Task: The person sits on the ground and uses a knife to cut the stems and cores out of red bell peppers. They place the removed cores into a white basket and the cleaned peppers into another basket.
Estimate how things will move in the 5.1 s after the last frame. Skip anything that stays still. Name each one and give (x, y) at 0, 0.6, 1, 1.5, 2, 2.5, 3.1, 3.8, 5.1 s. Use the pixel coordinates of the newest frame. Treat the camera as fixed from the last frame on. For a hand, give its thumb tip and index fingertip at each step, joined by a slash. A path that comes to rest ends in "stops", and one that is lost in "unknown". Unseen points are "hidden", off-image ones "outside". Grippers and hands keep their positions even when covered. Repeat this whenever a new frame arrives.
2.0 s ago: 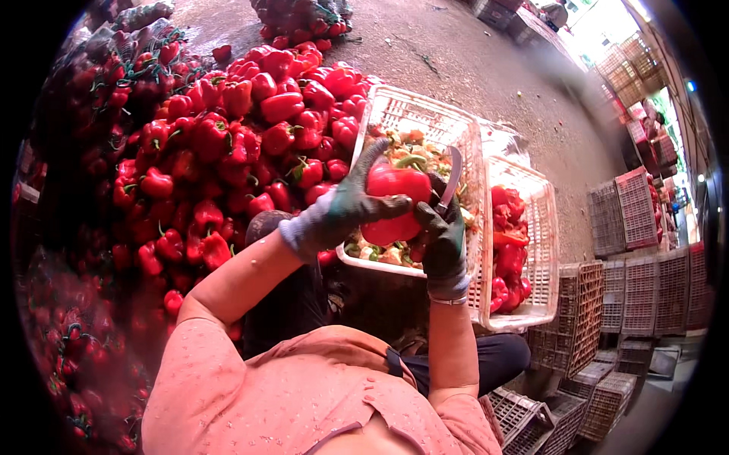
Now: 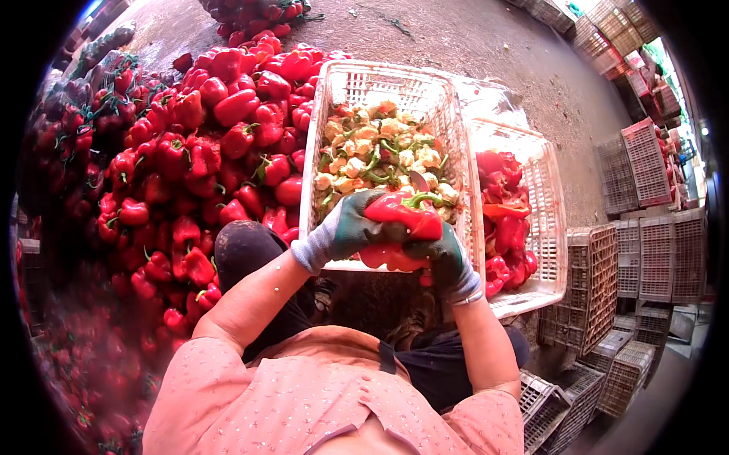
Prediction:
curved knife: (423, 205) (436, 195) (423, 196) (428, 201) (416, 196) (467, 205) (521, 217) (589, 258) (432, 279)
red bell pepper: (399, 227) (396, 212) (403, 219) (392, 228) (410, 213) (393, 238) (402, 216) (535, 219) hidden
left hand: (403, 234)/(408, 210) (386, 206)/(394, 193) (396, 237)/(399, 196) (391, 241)/(393, 206) (402, 248)/(425, 185) (409, 216)/(408, 204) (397, 209)/(400, 190) (416, 226)/(421, 208) (215, 158)/(193, 165)
right hand: (411, 246)/(396, 222) (423, 216)/(422, 199) (407, 205)/(399, 210) (412, 214)/(402, 209) (398, 235)/(404, 219) (431, 178)/(436, 184) (506, 210)/(497, 202) (583, 241)/(578, 224) (425, 259)/(418, 253)

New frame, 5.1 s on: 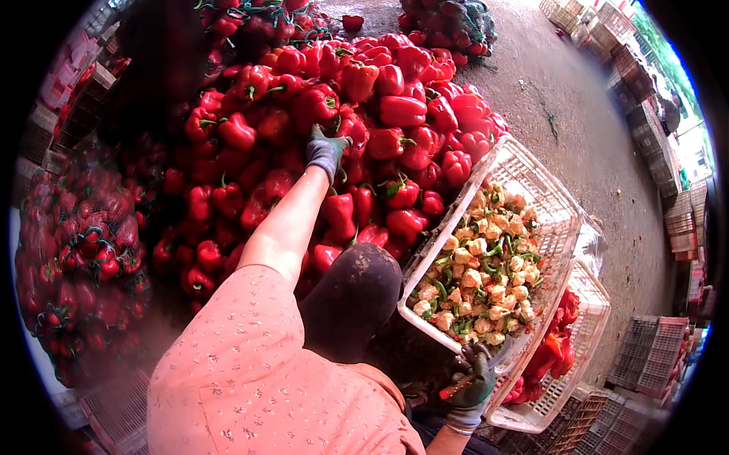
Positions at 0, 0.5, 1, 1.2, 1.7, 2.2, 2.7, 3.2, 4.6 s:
curved knife: (478, 373) (491, 325) (519, 324) (512, 315) (514, 327) (493, 284) (472, 276) hidden hidden
soft red bell pepper: (351, 134) (415, 175) (492, 267) (498, 280) (507, 279) (501, 260) (500, 258) (513, 301) (483, 305)
left hand: (352, 139)/(324, 127) (384, 173)/(386, 164) (512, 250)/(518, 241) (511, 243)/(517, 229) (504, 283)/(518, 261) (506, 263)/(509, 241) (509, 241)/(505, 228) (519, 294)/(524, 273) (475, 302)/(489, 295)
right hand: (485, 356)/(479, 345) (476, 323)/(476, 310) (509, 326)/(507, 317) (509, 317)/(508, 309) (513, 320)/(503, 317) (488, 284)/(480, 281) (453, 282)/(448, 281) (509, 306)/(521, 292) (483, 304)/(491, 298)

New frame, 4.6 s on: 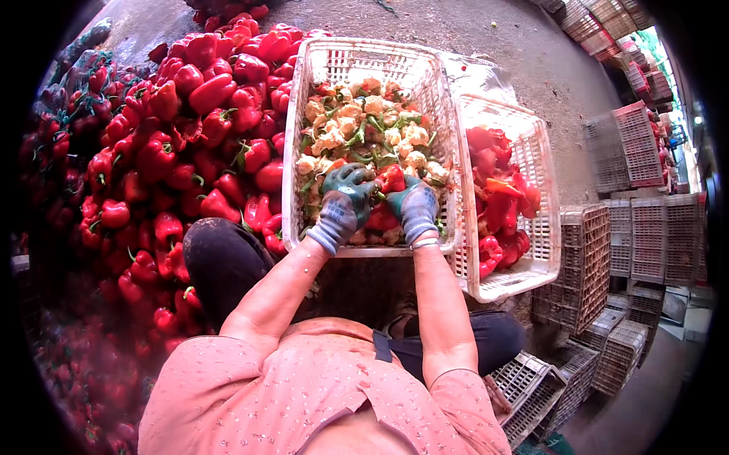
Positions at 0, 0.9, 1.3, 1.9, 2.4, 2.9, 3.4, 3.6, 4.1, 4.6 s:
curved knife: hidden (404, 170) (411, 189) (423, 224) (434, 257) (402, 267) (306, 166) (354, 158) (404, 202) (361, 219)
soft red bell pepper: (385, 196) (378, 188) (413, 184) hidden hidden hidden hidden hidden hidden hidden
long red bell pepper: (212, 92) (212, 92) (212, 92) (212, 92) (215, 73) (216, 83) (230, 108) (295, 160) (337, 182) (347, 167)
left hand: (370, 198)/(378, 183) (375, 224)/(371, 219) (335, 206)/(346, 205) (332, 123)/(330, 99) (232, 88)/(225, 71) (226, 103)/(227, 84) (227, 125)/(203, 71) (283, 187)/(276, 97) (361, 188)/(342, 115) (366, 157)/(342, 100)
right hand: (387, 194)/(395, 183) (391, 188)/(400, 185) (422, 178)/(430, 167) (498, 167)/(505, 157) (412, 257)/(415, 242) (383, 269)/(382, 257) (313, 156)/(291, 152) (326, 170)/(333, 135) (387, 222)/(381, 214) (353, 230)/(352, 229)

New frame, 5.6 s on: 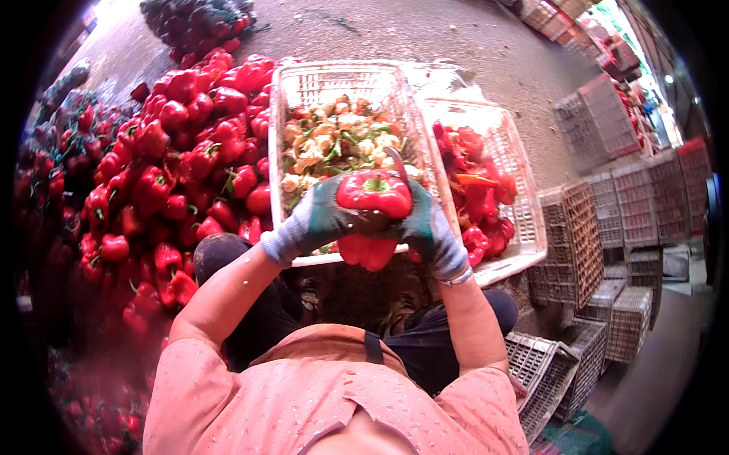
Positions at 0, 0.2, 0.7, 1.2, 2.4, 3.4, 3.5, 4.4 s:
curved knife: (404, 182) (406, 185) (453, 177) (493, 171) (432, 169) (509, 159) (476, 160) (360, 283)
long red bell pepper: (371, 218) (375, 218) (396, 202) (472, 186) (411, 183) hidden hidden hidden
left hand: (379, 224)/(382, 197) (378, 229)/(380, 200) (384, 193)/(394, 180) (441, 204)/(451, 177) (422, 214)/(422, 171) (332, 204)/(329, 172) (242, 189)/(238, 161) (217, 152)/(206, 132)
right hand: (366, 228)/(386, 165) (376, 232)/(387, 162) (417, 205)/(410, 161) (478, 213)/(481, 173) (422, 185)/(416, 191) (479, 165)/(491, 155) (453, 167)/(458, 157) (354, 291)/(349, 281)

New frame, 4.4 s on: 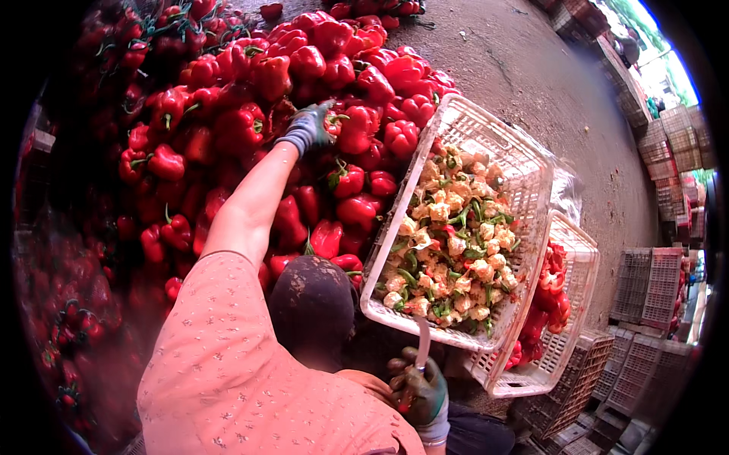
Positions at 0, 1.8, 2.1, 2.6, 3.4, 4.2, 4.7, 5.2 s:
curved knife: (420, 362) (539, 288) (537, 304) (546, 310) (571, 292) (509, 324) (615, 318) (546, 310)
orange-red bell pepper: (322, 123) (496, 308) (499, 323) (502, 327) (517, 319) (488, 314) (585, 297) hidden
left hand: (329, 130)/(326, 101) (521, 295)/(509, 258) (508, 320)/(513, 276) (502, 310)/(514, 289) (528, 294)/(538, 296) (478, 285)/(484, 287) (507, 255)/(501, 234) (366, 158)/(354, 121)
right hand: (413, 368)/(409, 352) (493, 315)/(529, 275) (496, 331)/(522, 291) (514, 318)/(520, 296) (537, 303)/(538, 288) (488, 314)/(513, 300) (596, 298)/(607, 297) (529, 308)/(527, 307)

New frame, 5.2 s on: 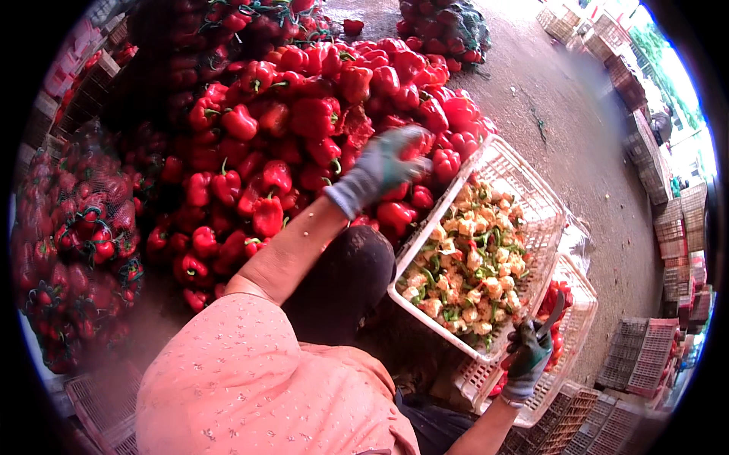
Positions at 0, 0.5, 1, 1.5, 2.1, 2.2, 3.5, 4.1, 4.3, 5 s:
curved knife: (543, 328) (487, 353) (468, 348) (451, 320) (497, 312) (506, 323) (486, 295) (497, 298) (505, 300) (494, 306)
large red bell pepper: (316, 117) (316, 114) (312, 141) (331, 154) (518, 269) (517, 287) (464, 294) (464, 301) (466, 298) (467, 307)
left hand: (427, 163)/(424, 133) (324, 135)/(329, 97) (304, 148)/(324, 114) (331, 145)/(332, 132) (494, 289)/(541, 239) (491, 312)/(534, 254) (481, 288)/(476, 285) (472, 284)/(470, 267) (471, 265)/(466, 262) (478, 300)/(470, 299)
right hand: (529, 323)/(527, 323) (477, 347)/(476, 344) (457, 341)/(457, 337) (442, 319)/(440, 312) (514, 284)/(530, 254) (513, 304)/(520, 280) (463, 301)/(493, 280) (482, 310)/(489, 279) (492, 310)/(501, 274) (474, 315)/(487, 285)

